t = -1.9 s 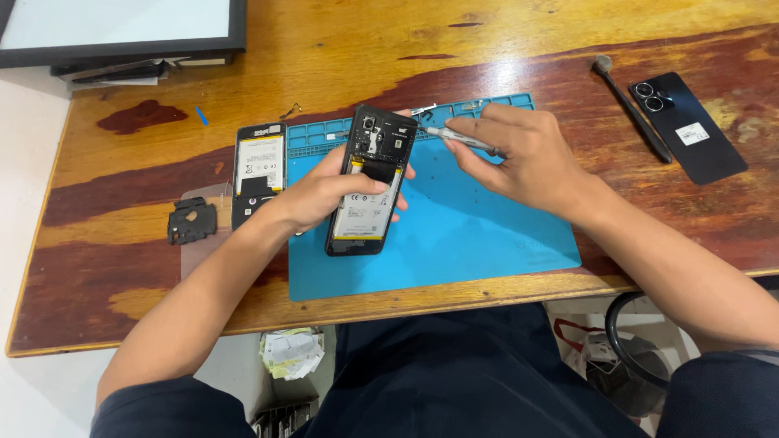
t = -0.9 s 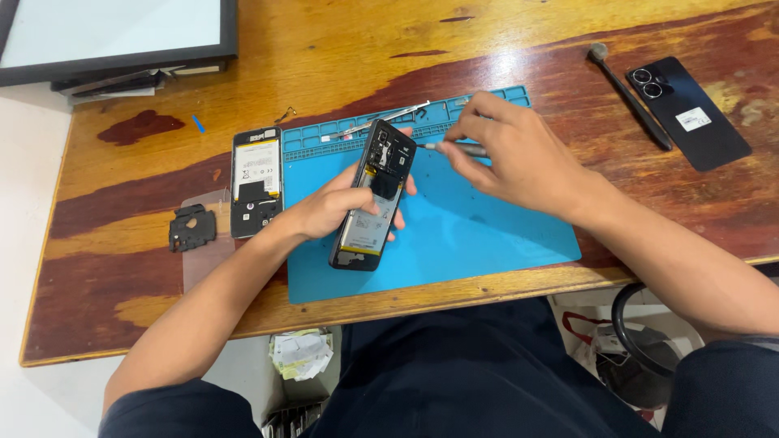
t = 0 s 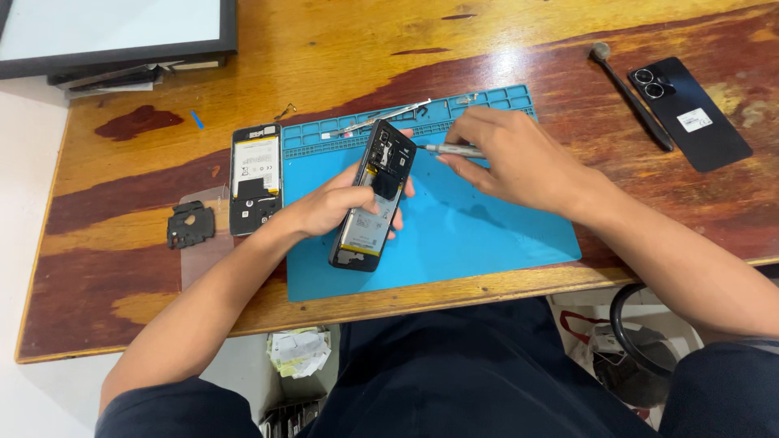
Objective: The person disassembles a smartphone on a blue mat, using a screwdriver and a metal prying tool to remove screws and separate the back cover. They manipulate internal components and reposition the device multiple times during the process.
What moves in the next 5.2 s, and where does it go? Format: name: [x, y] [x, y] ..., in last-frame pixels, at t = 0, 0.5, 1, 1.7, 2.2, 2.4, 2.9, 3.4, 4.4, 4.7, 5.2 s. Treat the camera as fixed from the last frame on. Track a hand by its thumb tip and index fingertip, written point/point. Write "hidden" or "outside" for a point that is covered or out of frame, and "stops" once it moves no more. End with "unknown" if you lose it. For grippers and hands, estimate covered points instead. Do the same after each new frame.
opened smartphone with exposed battery: [374, 196] [376, 195] [376, 196] [376, 196] [380, 199] [384, 204] [354, 183] [347, 173] [328, 138] [316, 131] [280, 115]
silver precision screwdriver: [470, 151] [468, 152] [468, 152] [471, 150] [476, 125] [471, 125] [475, 126] [474, 126] [472, 140] [472, 144] [475, 146]
left hand: [374, 207]/[405, 135] [377, 205]/[407, 136] [377, 205]/[408, 138] [378, 203]/[408, 139] [393, 203]/[391, 138] [402, 211]/[414, 150] [349, 209]/[368, 142] [342, 198]/[363, 139] [314, 150]/[367, 109] [325, 112]/[347, 96] [284, 87]/[297, 74]
right hand: [447, 162]/[458, 146] [444, 174]/[446, 125] [446, 178]/[441, 117] [453, 162]/[442, 117] [470, 137]/[472, 119] [463, 138]/[467, 120] [469, 137]/[475, 122] [470, 138]/[475, 125] [467, 150]/[469, 136] [468, 156]/[466, 140] [471, 157]/[467, 142]

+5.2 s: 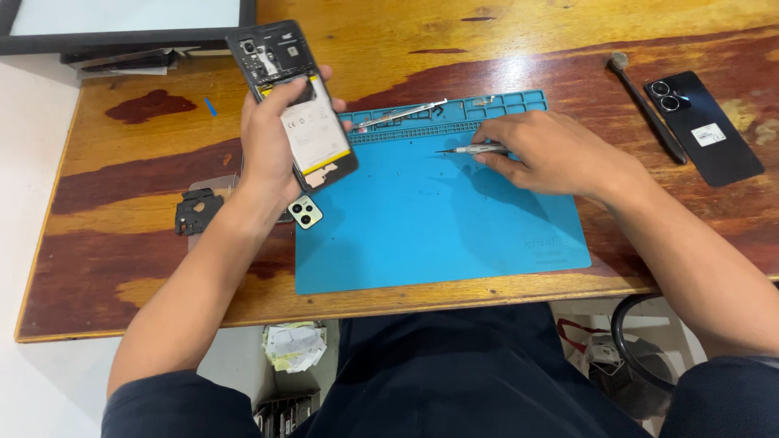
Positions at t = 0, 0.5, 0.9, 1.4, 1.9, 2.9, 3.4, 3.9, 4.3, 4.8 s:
opened smartphone with exposed battery: [293, 107] [261, 93] [244, 89] [256, 92] [269, 97] stops
silver precision screwdriver: [487, 148] [505, 116] [528, 114] [550, 126] stops
thin metal prying tool: [402, 114] [402, 114] [402, 114] [402, 114] [393, 114] [339, 251] [289, 243] [307, 235] [377, 158] [382, 130]
left hand: [300, 79]/[313, 67] [263, 62]/[264, 56] [230, 40]/[252, 48] [244, 32]/[269, 45] [260, 32]/[293, 50] [266, 36]/[296, 54] [264, 36]/[296, 56] [263, 38]/[295, 53] [265, 51]/[291, 62] [270, 53]/[298, 61]
right hand: [481, 160]/[477, 144] [507, 123]/[515, 113] [534, 124]/[550, 116] [458, 176]/[448, 141] [413, 105]/[413, 98] [375, 252]/[363, 227] [323, 227]/[326, 225] [336, 207]/[341, 198] [405, 150]/[408, 139] [407, 143]/[410, 127]

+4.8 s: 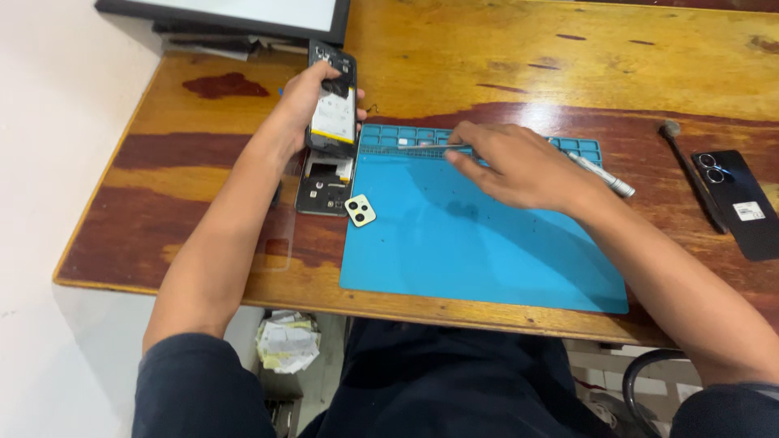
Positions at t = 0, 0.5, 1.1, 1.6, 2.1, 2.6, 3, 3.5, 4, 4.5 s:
thin metal prying tool: [441, 147] [414, 260] [424, 241] [423, 259] [428, 247] [417, 245] [436, 216] [433, 208] [436, 196] [431, 202]
right hand: [453, 166]/[457, 151] [443, 274]/[448, 267] [455, 257]/[459, 251] [448, 267]/[453, 255] [450, 267]/[460, 262] [435, 264]/[446, 262] [449, 238]/[461, 236] [452, 233]/[462, 229] [452, 221]/[462, 218] [453, 232]/[458, 227]

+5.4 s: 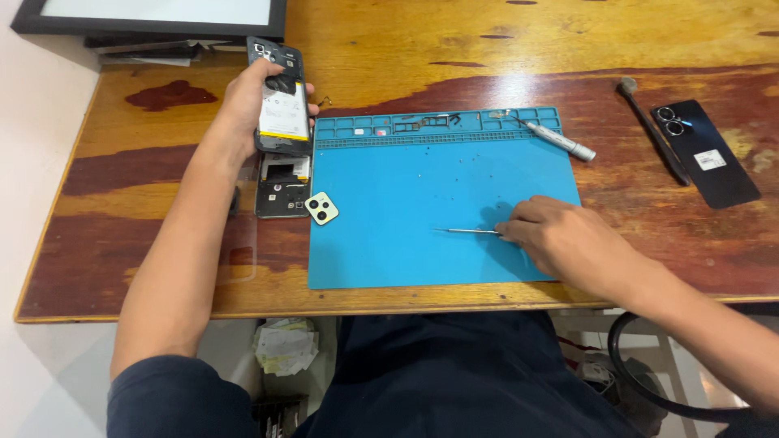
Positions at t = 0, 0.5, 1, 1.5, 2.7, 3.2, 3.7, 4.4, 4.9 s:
thin metal prying tool: [477, 231] [470, 221] [455, 186] [440, 159] [450, 137] [436, 157] [420, 169] [474, 168] [507, 159]
right hand: [521, 245]/[502, 232] [515, 243]/[498, 215] [502, 200]/[489, 183] [480, 168]/[467, 152] [471, 149]/[469, 141] [466, 164]/[460, 154] [434, 189]/[443, 188] [483, 184]/[485, 176] [528, 176]/[529, 168]

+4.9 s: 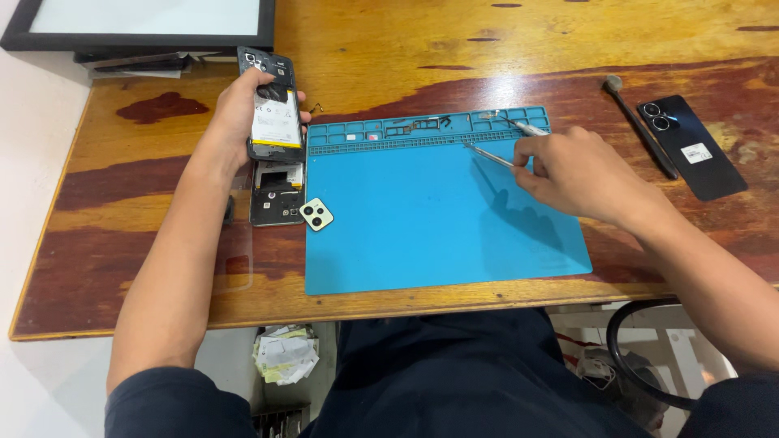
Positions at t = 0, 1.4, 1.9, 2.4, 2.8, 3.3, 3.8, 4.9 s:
thin metal prying tool: [499, 159] [439, 170] [440, 167] [449, 155] [450, 166] [451, 144] [440, 136] [510, 79]
right hand: [521, 175]/[521, 167] [458, 162]/[451, 149] [463, 158]/[453, 142] [473, 152]/[450, 128] [475, 158]/[456, 139] [478, 138]/[456, 121] [452, 134]/[442, 120] [523, 81]/[531, 78]

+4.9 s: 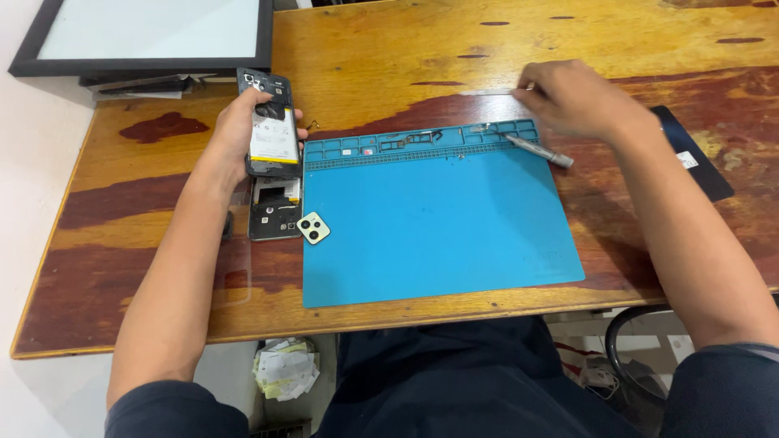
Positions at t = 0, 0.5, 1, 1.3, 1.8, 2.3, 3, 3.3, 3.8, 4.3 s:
opened smartphone with exposed battery: [270, 123] [262, 107] [339, 143] [359, 157] [362, 167] [375, 160] [384, 176] [389, 184] stops
thin metal prying tool: [502, 92] [546, 133] [553, 128] [532, 96] [461, 112] [477, 119] [450, 137] [424, 163] [417, 183] [415, 185]
left hand: [267, 89]/[291, 98] [204, 55]/[283, 67] [289, 86]/[364, 99] [316, 97]/[385, 113] [335, 108]/[401, 126] [380, 133]/[387, 128] [320, 126]/[391, 148] [327, 135]/[373, 141] [343, 147]/[382, 147] [338, 143]/[378, 148]
right hand: [514, 94]/[522, 91] [563, 138]/[559, 134] [567, 131]/[568, 129] [541, 108]/[549, 98] [477, 120]/[464, 118] [473, 122]/[474, 122] [454, 158]/[438, 148] [438, 173]/[416, 167] [427, 197]/[410, 193] [424, 196]/[409, 192]

